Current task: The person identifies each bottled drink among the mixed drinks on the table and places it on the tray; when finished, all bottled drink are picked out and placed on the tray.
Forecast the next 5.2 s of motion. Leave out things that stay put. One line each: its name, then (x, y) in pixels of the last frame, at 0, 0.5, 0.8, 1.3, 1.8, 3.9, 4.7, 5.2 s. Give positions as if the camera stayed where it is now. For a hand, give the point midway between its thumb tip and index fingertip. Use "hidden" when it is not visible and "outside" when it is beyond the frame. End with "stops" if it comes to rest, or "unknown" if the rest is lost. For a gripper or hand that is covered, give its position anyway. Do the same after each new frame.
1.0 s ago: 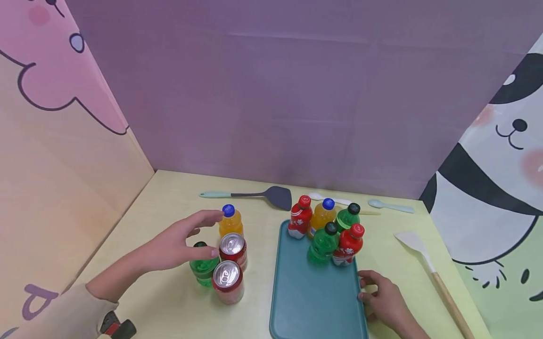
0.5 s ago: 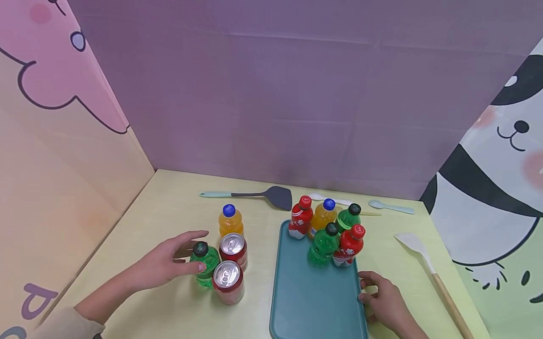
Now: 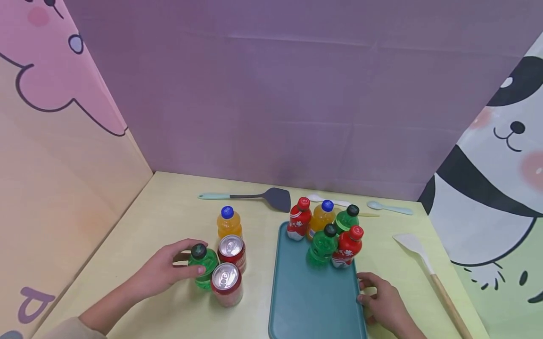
green soda bottle with black cap: (203, 266) (203, 265) (199, 257) (202, 233) (261, 228) (296, 244) stops
left hand: (201, 256) (199, 253) (192, 243) (197, 223) (256, 217) (281, 209) (223, 210) (225, 216)

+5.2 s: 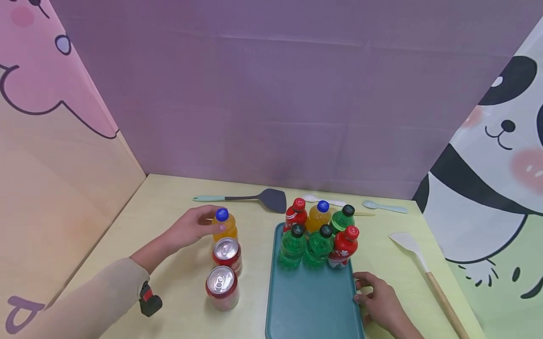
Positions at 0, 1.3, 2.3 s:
orange soda bottle with blue cap: (225, 228) (239, 215) hidden
left hand: (220, 219) (220, 194) unknown

